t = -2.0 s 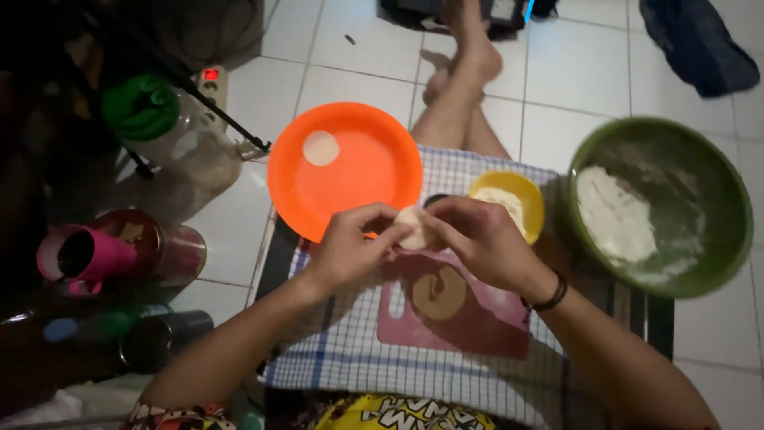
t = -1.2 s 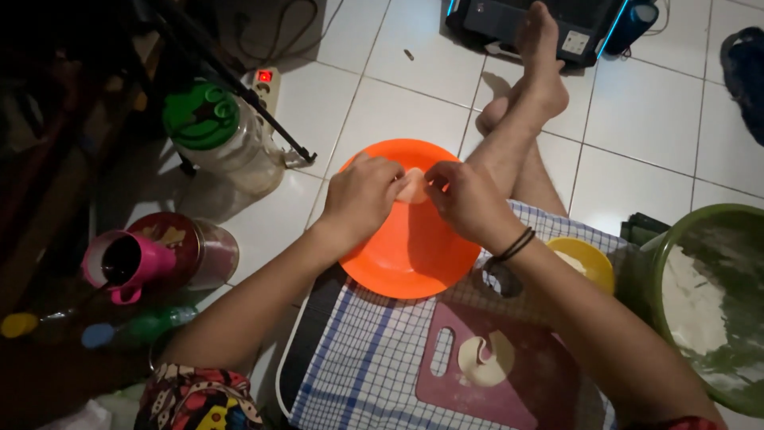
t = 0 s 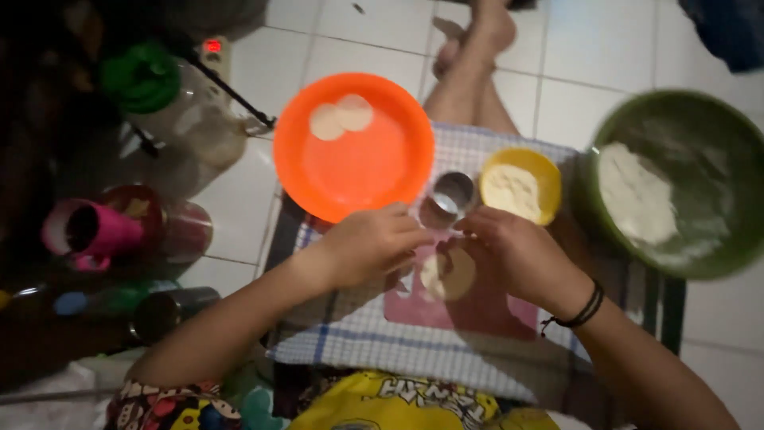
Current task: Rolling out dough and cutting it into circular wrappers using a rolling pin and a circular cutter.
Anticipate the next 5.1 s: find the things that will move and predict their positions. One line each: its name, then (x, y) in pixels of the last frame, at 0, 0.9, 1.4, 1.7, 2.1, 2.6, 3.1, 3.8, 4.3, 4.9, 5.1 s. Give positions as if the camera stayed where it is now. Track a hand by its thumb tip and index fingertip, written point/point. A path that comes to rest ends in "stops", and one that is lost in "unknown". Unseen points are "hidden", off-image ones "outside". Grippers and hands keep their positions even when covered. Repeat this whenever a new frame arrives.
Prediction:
small piece of scrap dough: (446, 274) (472, 261) (491, 258) (489, 260) (487, 257) (483, 263) (484, 265) (490, 270) (489, 269) (480, 279) (478, 282)
left hand: (416, 256)/(423, 235) (479, 275)/(485, 256) (488, 281)/(499, 256) (488, 263)/(494, 245) (489, 260)/(490, 244) (483, 266)/(487, 260) (485, 269)/(485, 258) (480, 252)/(485, 255) (479, 245)/(485, 251) (473, 235)/(484, 236) (471, 232)/(483, 232)
right hand: (466, 244)/(458, 230) (482, 277)/(481, 269) (494, 264)/(493, 247) (489, 266)/(488, 255) (480, 275)/(486, 244) (487, 268)/(480, 263) (493, 281)/(478, 268) (493, 276)/(475, 267) stops

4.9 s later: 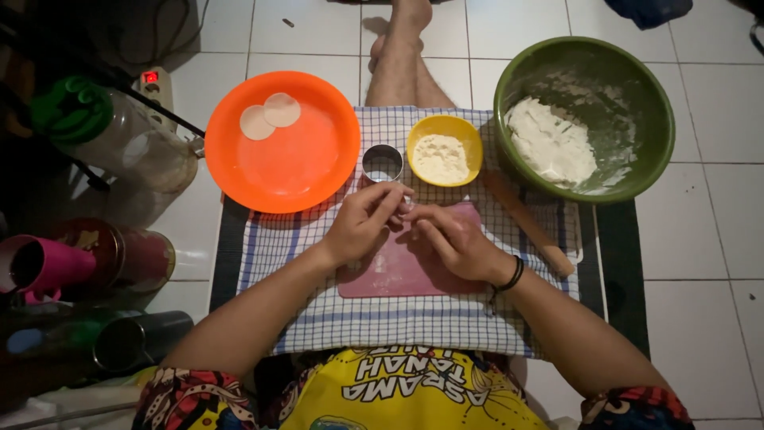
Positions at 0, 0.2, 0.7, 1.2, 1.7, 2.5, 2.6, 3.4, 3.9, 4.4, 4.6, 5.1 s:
small piece of scrap dough: (417, 235) (416, 239) (411, 249) (412, 241) (409, 256) hidden hidden hidden hidden hidden hidden hidden
left hand: (399, 193)/(413, 192) (397, 190)/(413, 189) (394, 185)/(404, 171) (389, 184)/(398, 166) (390, 183)/(397, 165) (393, 186)/(403, 168) stops
right hand: (423, 224)/(405, 218) (423, 230)/(401, 222) (407, 258)/(397, 246) (407, 251)/(395, 236) (406, 259)/(398, 253) (409, 250)/(396, 245) (405, 256)/(396, 248) (410, 256)/(398, 251) (407, 249)/(398, 239) (406, 257)/(397, 250) (409, 255)/(399, 256) (413, 241)/(392, 225)

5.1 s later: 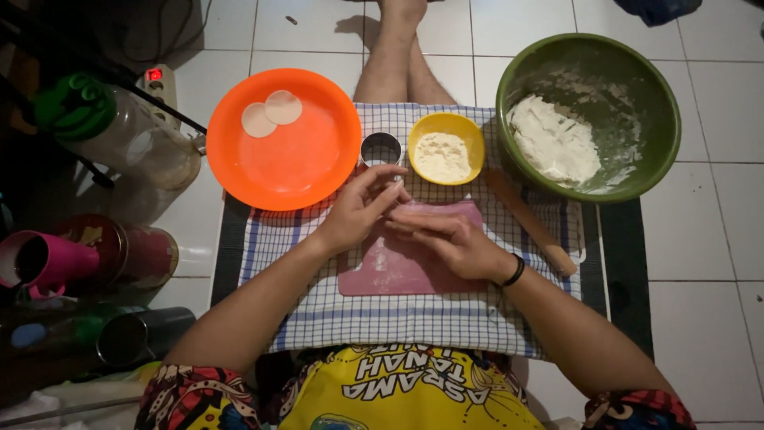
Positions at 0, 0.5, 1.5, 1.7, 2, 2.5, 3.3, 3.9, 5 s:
small piece of scrap dough: hidden (401, 277) (407, 237) (416, 224) (413, 227) (416, 230) (412, 237) (408, 232) (404, 234)
right hand: (414, 236)/(393, 221) (409, 243)/(394, 233) (408, 238)/(398, 224) (421, 215)/(403, 204) (416, 228)/(408, 210) (413, 239)/(411, 225) (406, 247)/(403, 237) (407, 245)/(404, 225) (415, 233)/(409, 215)

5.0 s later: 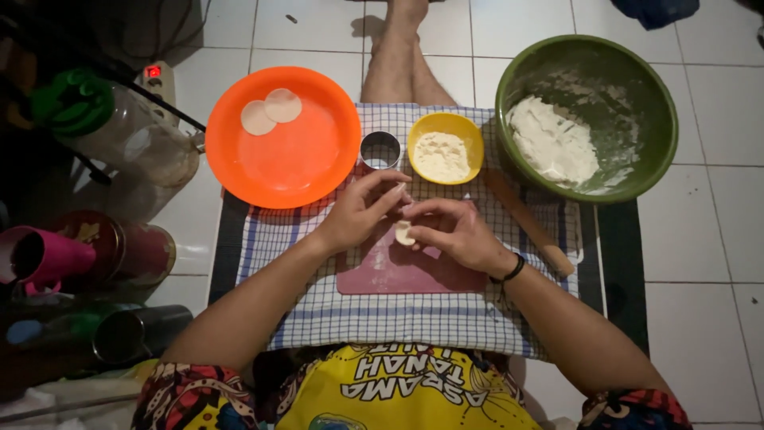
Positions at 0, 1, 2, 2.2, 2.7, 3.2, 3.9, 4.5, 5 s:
small piece of scrap dough: (405, 233) (412, 223) (410, 225) (409, 218) (412, 225) (412, 230) (416, 218) stops
left hand: (397, 191)/(409, 177) (401, 191)/(412, 179) (402, 192)/(412, 180) (402, 194)/(414, 181) (401, 195)/(413, 182) (401, 194)/(413, 183) (411, 207)/(403, 221) (415, 214)/(405, 232) (407, 206)/(401, 229)
right hand: (416, 232)/(410, 215) (423, 219)/(410, 211) (412, 228)/(409, 215) (412, 228)/(407, 210) (411, 236)/(406, 211) (408, 238)/(403, 223) (411, 223)/(416, 187) (414, 222)/(416, 201) (405, 227)/(409, 228)

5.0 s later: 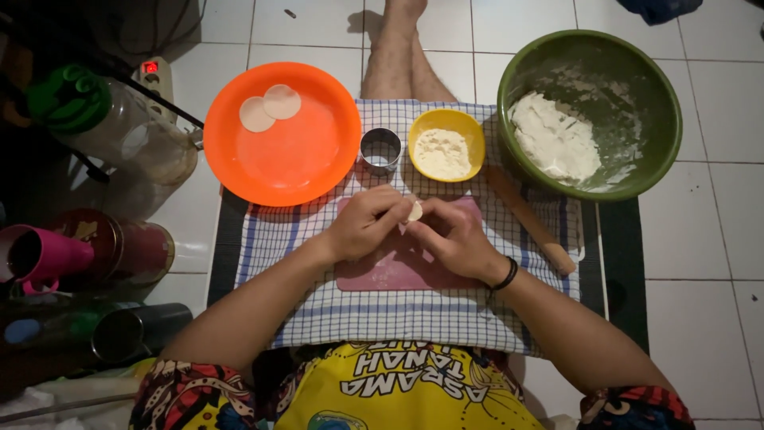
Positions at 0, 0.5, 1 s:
small piece of scrap dough: (413, 211) (408, 224) (413, 234)
left hand: (407, 204)/(401, 226) (408, 206)/(399, 230) (416, 219)/(412, 233)
right hand: (405, 225)/(408, 225) (410, 222)/(409, 235) (415, 233)/(420, 251)

